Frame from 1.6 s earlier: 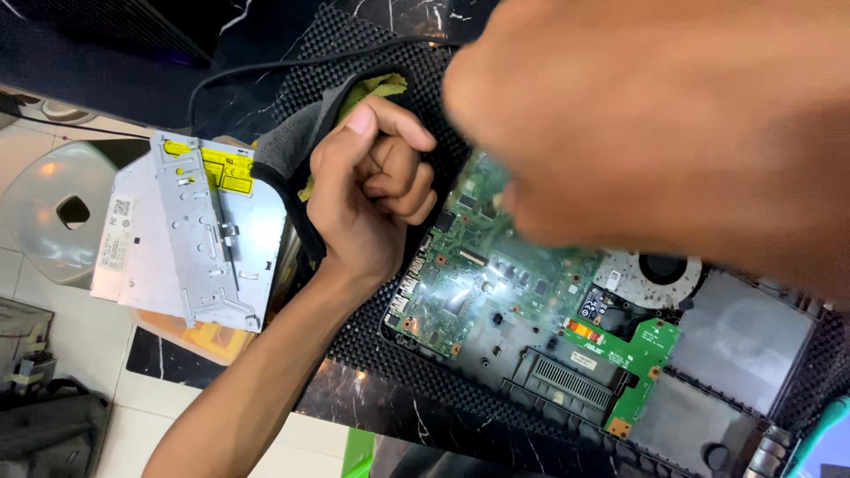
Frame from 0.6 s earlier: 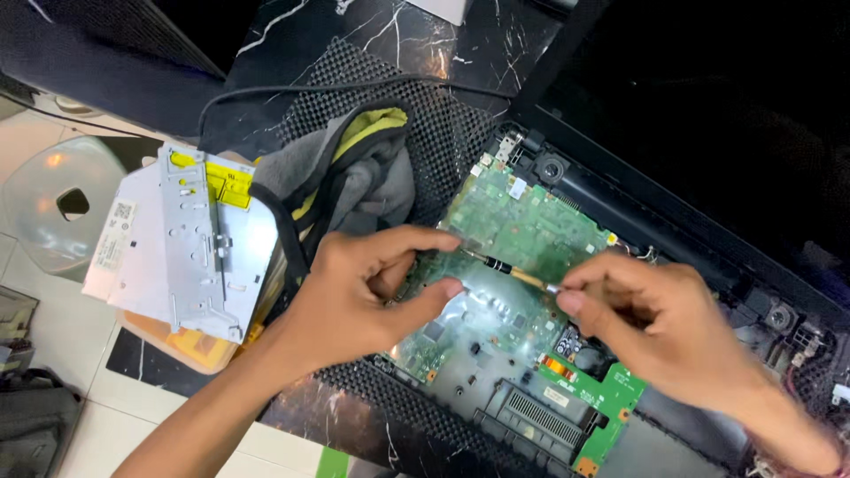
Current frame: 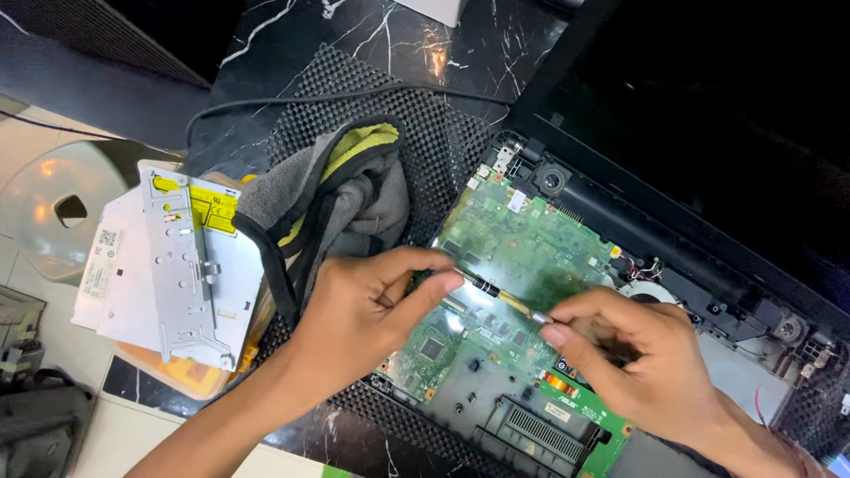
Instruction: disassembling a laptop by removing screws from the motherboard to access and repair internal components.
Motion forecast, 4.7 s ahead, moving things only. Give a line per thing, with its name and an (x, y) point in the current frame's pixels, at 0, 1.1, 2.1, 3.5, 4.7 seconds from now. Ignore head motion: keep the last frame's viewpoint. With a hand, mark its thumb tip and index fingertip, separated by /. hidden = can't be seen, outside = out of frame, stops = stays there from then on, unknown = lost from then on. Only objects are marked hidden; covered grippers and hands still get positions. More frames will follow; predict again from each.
silver precision screwdriver: (539, 317) (546, 321) (549, 325) (548, 328) (546, 205)
left hand: (453, 284)/(451, 275) (453, 289)/(469, 273) (456, 283)/(486, 269) (464, 294)/(486, 278) (410, 223)/(420, 195)
right hand: (549, 334)/(547, 332) (555, 335)/(553, 333) (557, 336)/(557, 334) (552, 346)/(554, 333) (524, 220)/(621, 118)

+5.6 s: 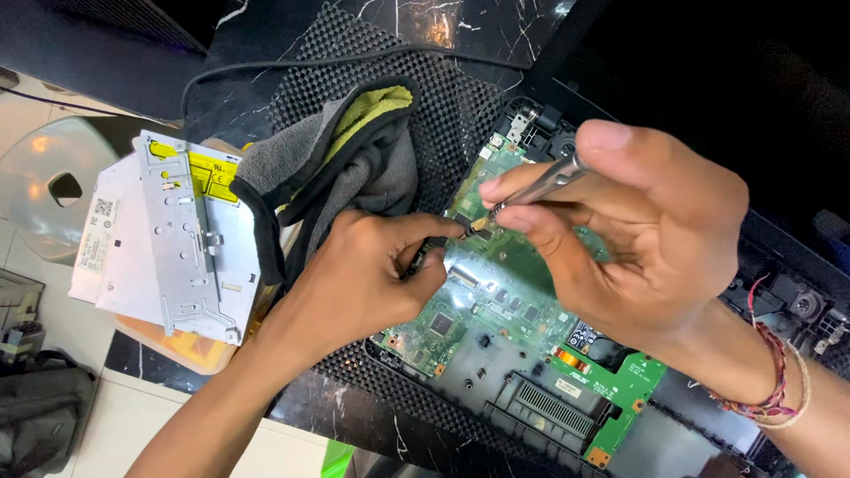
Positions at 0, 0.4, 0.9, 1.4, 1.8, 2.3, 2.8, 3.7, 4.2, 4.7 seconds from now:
silver precision screwdriver: (531, 193) (521, 202) (511, 212) (515, 217) (513, 230) (512, 236) (530, 225) (560, 214) (596, 198) (585, 205)
left hand: (433, 261)/(465, 237) (439, 256)/(465, 239) (447, 256)/(462, 235) (452, 250)/(461, 234) (451, 251)/(459, 239) (452, 253)/(463, 244) (448, 251)/(464, 234) (452, 254)/(464, 237) (458, 256)/(461, 245) (460, 257)/(462, 244)
right hand: (517, 213)/(605, 128) (520, 226)/(567, 158) (506, 236)/(539, 171) (511, 236)/(547, 179) (505, 256)/(549, 204) (492, 257)/(543, 211) (515, 247)/(574, 204) (545, 230)/(642, 171) (587, 209)/(733, 141) (565, 222)/(695, 160)

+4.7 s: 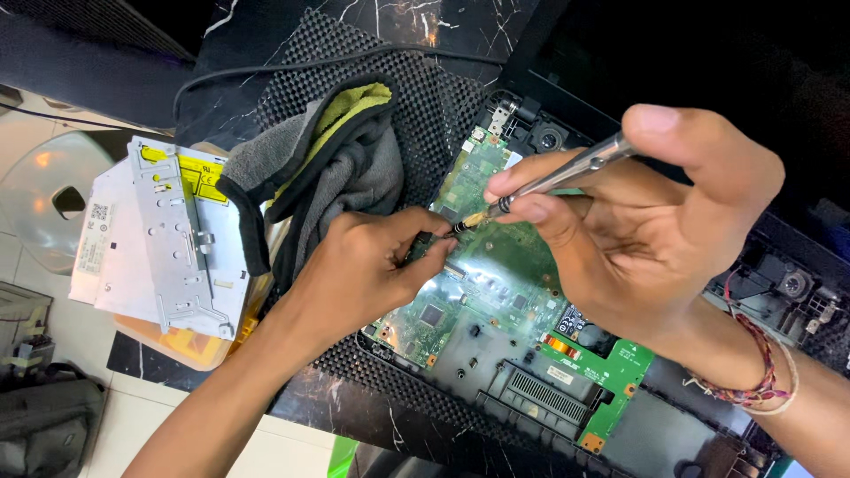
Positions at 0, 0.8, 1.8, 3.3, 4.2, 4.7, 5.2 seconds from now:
silver precision screwdriver: (547, 182) (534, 194) (513, 204) (496, 218) (489, 218) (568, 205) (654, 185)
right hand: (534, 202)/(639, 130) (530, 212)/(612, 144) (506, 218)/(557, 161) (482, 247)/(530, 196) (481, 233)/(518, 184) (543, 215)/(663, 164) (615, 187)/(833, 127)

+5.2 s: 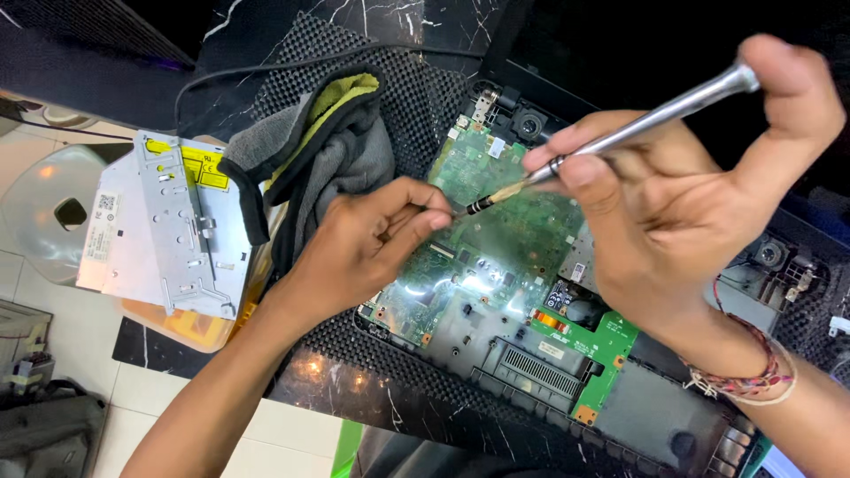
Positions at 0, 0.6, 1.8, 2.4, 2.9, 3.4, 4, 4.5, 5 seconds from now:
silver precision screwdriver: (604, 142) (593, 128) (606, 125) (604, 125) (597, 138) (512, 163) (490, 174) (482, 185) (488, 172)
left hand: (442, 223)/(443, 219) (446, 231)/(453, 223) (446, 222)/(450, 220) (446, 220)/(449, 218) (448, 226)/(454, 208) (406, 235)/(441, 212) (403, 234)/(437, 212) (408, 232)/(435, 213) (426, 229)/(417, 229)
right hand: (575, 151)/(737, 71) (566, 131)/(712, 46) (589, 127)/(749, 36) (579, 119)/(740, 45) (556, 148)/(719, 72) (481, 184)/(576, 115) (469, 190)/(541, 131) (458, 203)/(505, 146) (448, 208)/(424, 186)

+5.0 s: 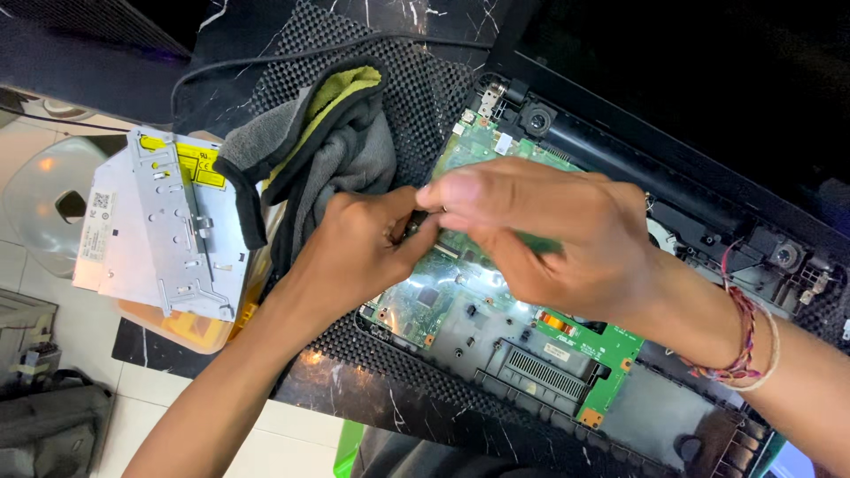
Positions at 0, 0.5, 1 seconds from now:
silver precision screwdriver: (504, 170) (512, 155) (584, 129)
left hand: (434, 225)/(424, 226) (436, 228)/(447, 214) (454, 237)/(450, 196)
right hand: (459, 205)/(435, 184) (481, 179)/(576, 97) (552, 130)/(698, 61)

